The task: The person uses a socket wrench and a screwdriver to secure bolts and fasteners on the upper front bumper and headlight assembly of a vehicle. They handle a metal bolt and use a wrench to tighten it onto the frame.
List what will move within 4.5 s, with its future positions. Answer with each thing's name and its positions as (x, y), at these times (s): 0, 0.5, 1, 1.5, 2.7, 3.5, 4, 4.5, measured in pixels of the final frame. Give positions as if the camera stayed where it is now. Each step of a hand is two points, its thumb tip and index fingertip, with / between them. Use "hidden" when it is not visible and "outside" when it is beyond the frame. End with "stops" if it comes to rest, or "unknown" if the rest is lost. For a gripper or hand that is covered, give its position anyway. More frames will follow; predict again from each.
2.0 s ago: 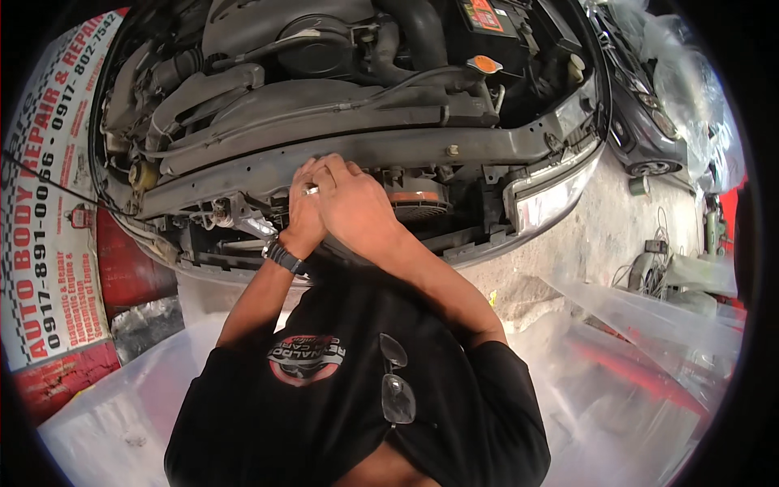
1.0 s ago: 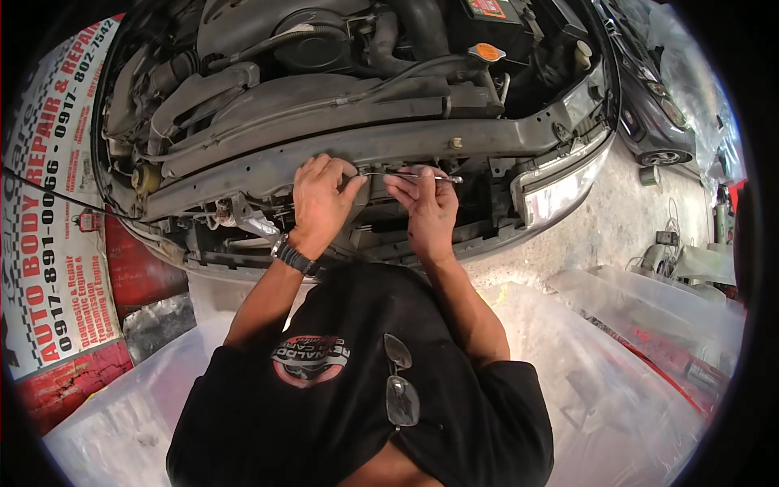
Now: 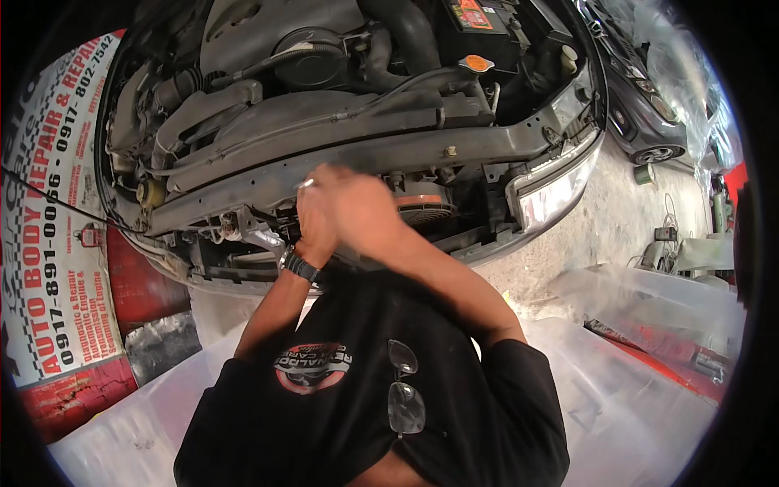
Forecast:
silver socket wrench: (309, 184) (317, 195) (405, 184) (406, 184) (407, 172) (291, 203) (396, 172) (374, 175)
right hand: (322, 186)/(329, 179) (323, 203)/(330, 189) (437, 176)/(418, 179) (432, 175)/(415, 179) (435, 154)/(418, 163) (312, 208)/(315, 191) (404, 159)/(393, 165) (366, 181)/(365, 174)

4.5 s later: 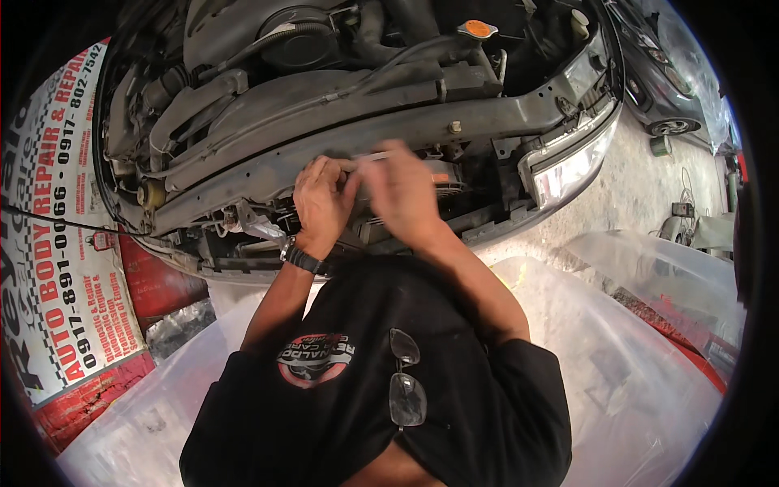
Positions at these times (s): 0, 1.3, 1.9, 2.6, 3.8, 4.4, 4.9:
silver socket wrench: (372, 158) (411, 163) (291, 180) (373, 160) (414, 151) (302, 171) (273, 213)
left hand: (357, 172)/(350, 170) (365, 171)/(352, 174) (343, 194)/(338, 191) (400, 204)/(377, 182) (422, 198)/(365, 173) (414, 191)/(385, 171) (394, 192)/(384, 182)
right hand: (364, 166)/(363, 158) (445, 149)/(424, 155) (300, 189)/(312, 176) (383, 150)/(384, 148) (438, 149)/(427, 143) (310, 177)/(310, 166) (278, 225)/(288, 207)

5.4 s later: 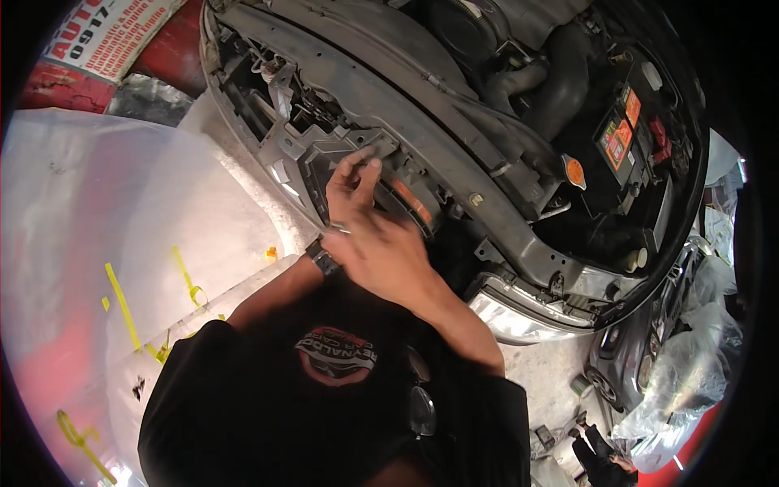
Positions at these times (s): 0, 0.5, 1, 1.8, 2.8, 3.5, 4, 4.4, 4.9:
silver socket wrench: (341, 229) (474, 251) hidden hidden hidden (490, 263) (490, 264) (494, 267) (496, 268)
left hand: (376, 160)/(372, 151) (330, 139)/(343, 131) (334, 123)/(333, 112) (398, 125)/(396, 115) (316, 141)/(325, 129) (328, 139)/(328, 144) (332, 120)/(335, 137) (348, 123)/(352, 138) (344, 127)/(353, 140)
right hand: (327, 234)/(349, 226) (475, 256)/(467, 263) (501, 251)/(476, 252) (504, 262)/(469, 250) (492, 261)/(477, 265) (488, 265)/(475, 276) (492, 266)/(474, 274) (498, 266)/(478, 275) (500, 266)/(479, 277)

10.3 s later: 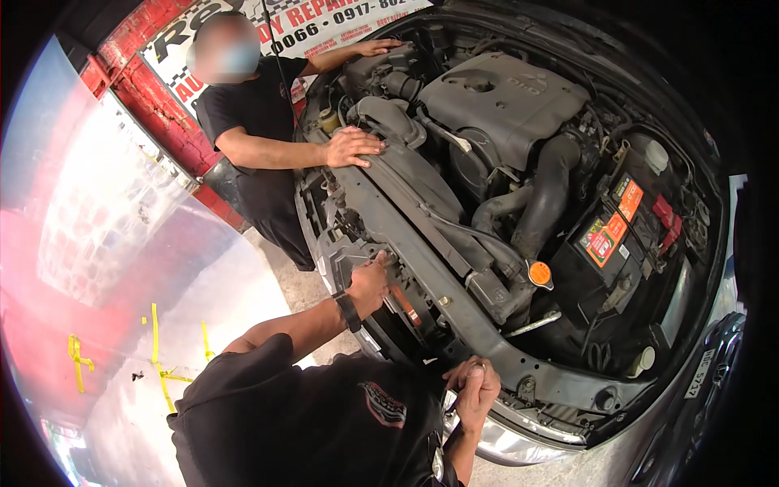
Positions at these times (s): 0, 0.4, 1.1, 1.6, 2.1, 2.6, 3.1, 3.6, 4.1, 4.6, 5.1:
silver socket wrench: (476, 365) (476, 365) (460, 358) (470, 361) stops
right hand: (477, 364)/(462, 375) (475, 362)/(460, 373) (458, 359)/(447, 371) (470, 361)/(452, 373) (476, 360)/(461, 376) (479, 361)/(464, 376) (481, 362)/(463, 375) (480, 361)/(462, 374) (472, 360)/(457, 376) stops

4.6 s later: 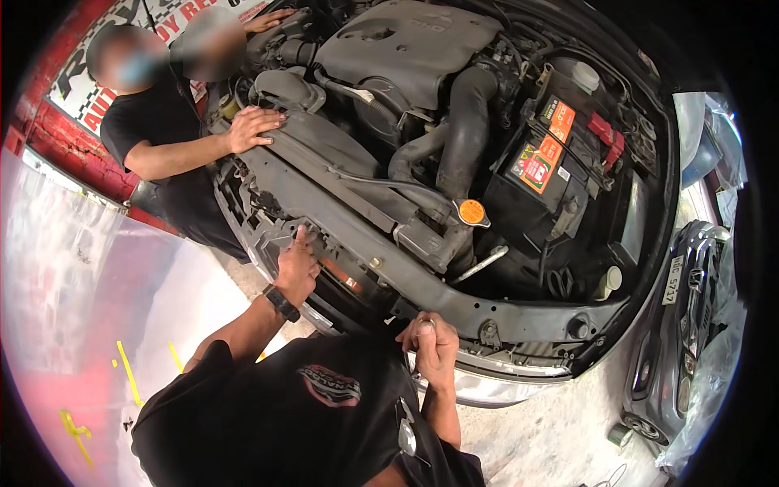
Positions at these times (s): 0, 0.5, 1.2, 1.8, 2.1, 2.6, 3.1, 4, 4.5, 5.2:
silver socket wrench: (425, 323) (426, 322) (426, 323) (453, 378) (454, 403) (435, 397) (402, 373) (361, 359) (324, 324) (318, 302)
left hand: (306, 225)/(308, 236) (304, 224)/(308, 236) (296, 231)/(298, 242) (310, 269)/(320, 268) (332, 272)/(331, 286) (247, 258)/(257, 269) (85, 428)/(60, 418) (216, 223)/(224, 229) (247, 205)/(256, 213) (261, 181)/(278, 190)
right hand: (423, 319)/(416, 337) (424, 319)/(416, 336) (424, 317)/(416, 334) (474, 361)/(461, 357) (484, 387)/(475, 381) (463, 376)/(454, 375) (420, 344)/(416, 353) (369, 326)/(370, 341) (338, 289)/(331, 311) (322, 263)/(320, 277)

